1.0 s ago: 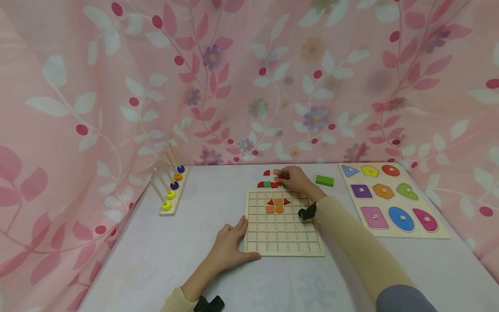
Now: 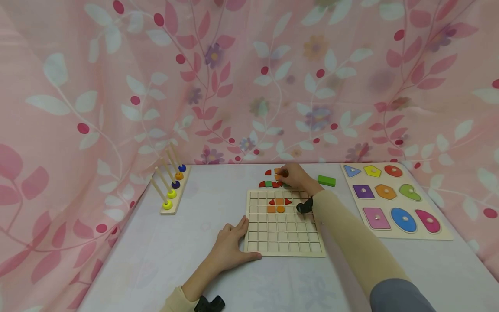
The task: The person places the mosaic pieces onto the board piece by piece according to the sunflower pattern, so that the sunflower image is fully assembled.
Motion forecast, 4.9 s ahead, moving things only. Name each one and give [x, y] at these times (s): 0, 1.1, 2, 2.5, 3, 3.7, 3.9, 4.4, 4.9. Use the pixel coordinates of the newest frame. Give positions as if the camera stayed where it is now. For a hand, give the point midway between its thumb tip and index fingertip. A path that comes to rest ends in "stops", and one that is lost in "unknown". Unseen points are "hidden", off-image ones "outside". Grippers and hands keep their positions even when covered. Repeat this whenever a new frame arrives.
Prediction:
orange square mosaic tile: [278, 177] [283, 184] [291, 209] stops
right hand: [275, 177] [281, 187] [290, 209] [290, 209] [288, 210] [288, 210] [288, 210] [289, 205] [290, 196]

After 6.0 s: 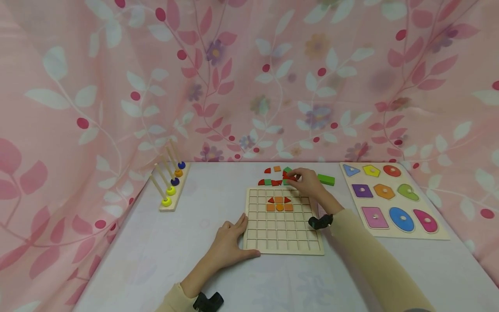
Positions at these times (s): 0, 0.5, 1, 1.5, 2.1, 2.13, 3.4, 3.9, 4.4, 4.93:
orange square mosaic tile: [277, 169] [277, 169] [277, 169] [277, 169] [276, 168] [276, 168] [275, 169] [276, 184] [280, 201] [281, 213]
right hand: [286, 180] [293, 177] [290, 180] [279, 168] [275, 168] [275, 168] [274, 171] [276, 186] [280, 202] [280, 215]

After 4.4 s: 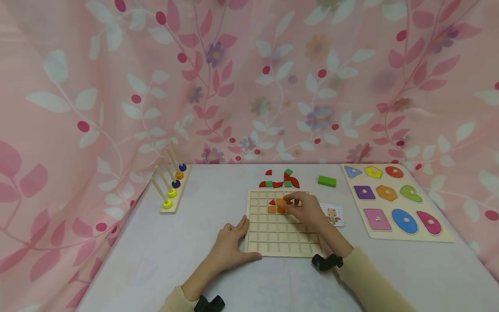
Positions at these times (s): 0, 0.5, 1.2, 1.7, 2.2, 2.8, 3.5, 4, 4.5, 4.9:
orange square mosaic tile: [281, 203] [282, 215] stops
right hand: [282, 204] [281, 217] [280, 220] [280, 221] [281, 221] [282, 214] [286, 186] [281, 184] stops

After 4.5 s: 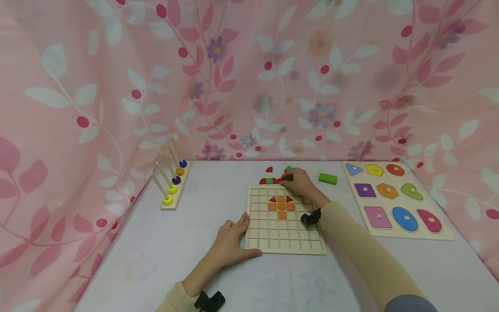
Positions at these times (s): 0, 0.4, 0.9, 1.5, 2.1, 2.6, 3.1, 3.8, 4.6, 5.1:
red triangle mosaic tile: [281, 180] [281, 179] [283, 180] [289, 197] [294, 213] [294, 216] stops
right hand: [279, 181] [278, 181] [281, 183] [288, 199] [294, 216] [291, 220] [291, 219] [290, 216] [291, 215] [293, 208]

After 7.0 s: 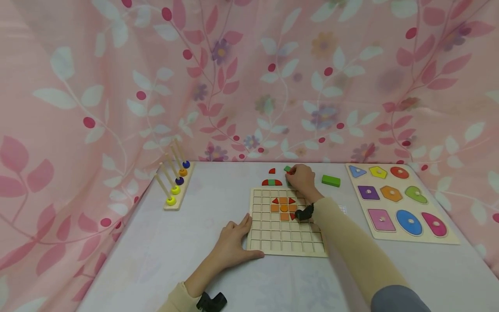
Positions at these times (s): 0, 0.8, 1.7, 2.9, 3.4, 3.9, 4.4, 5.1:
red triangle mosaic tile: [288, 174] [288, 173] [277, 211] [276, 216] stops
right hand: [287, 174] [286, 176] [275, 215] [273, 219] [273, 218] [274, 217] [274, 218] [277, 211]

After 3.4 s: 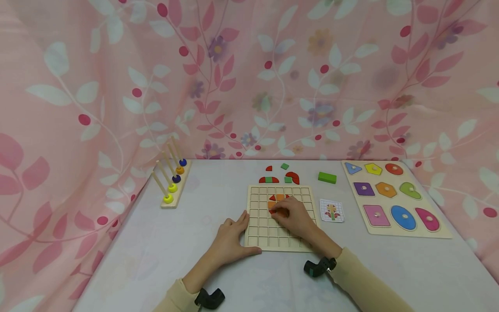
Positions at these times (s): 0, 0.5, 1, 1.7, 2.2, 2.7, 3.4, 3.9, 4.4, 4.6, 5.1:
right hand: [270, 215] [271, 214] [271, 215] [274, 208] [279, 207] [271, 213] [270, 213] [271, 213] [277, 197] [283, 185] [287, 170]

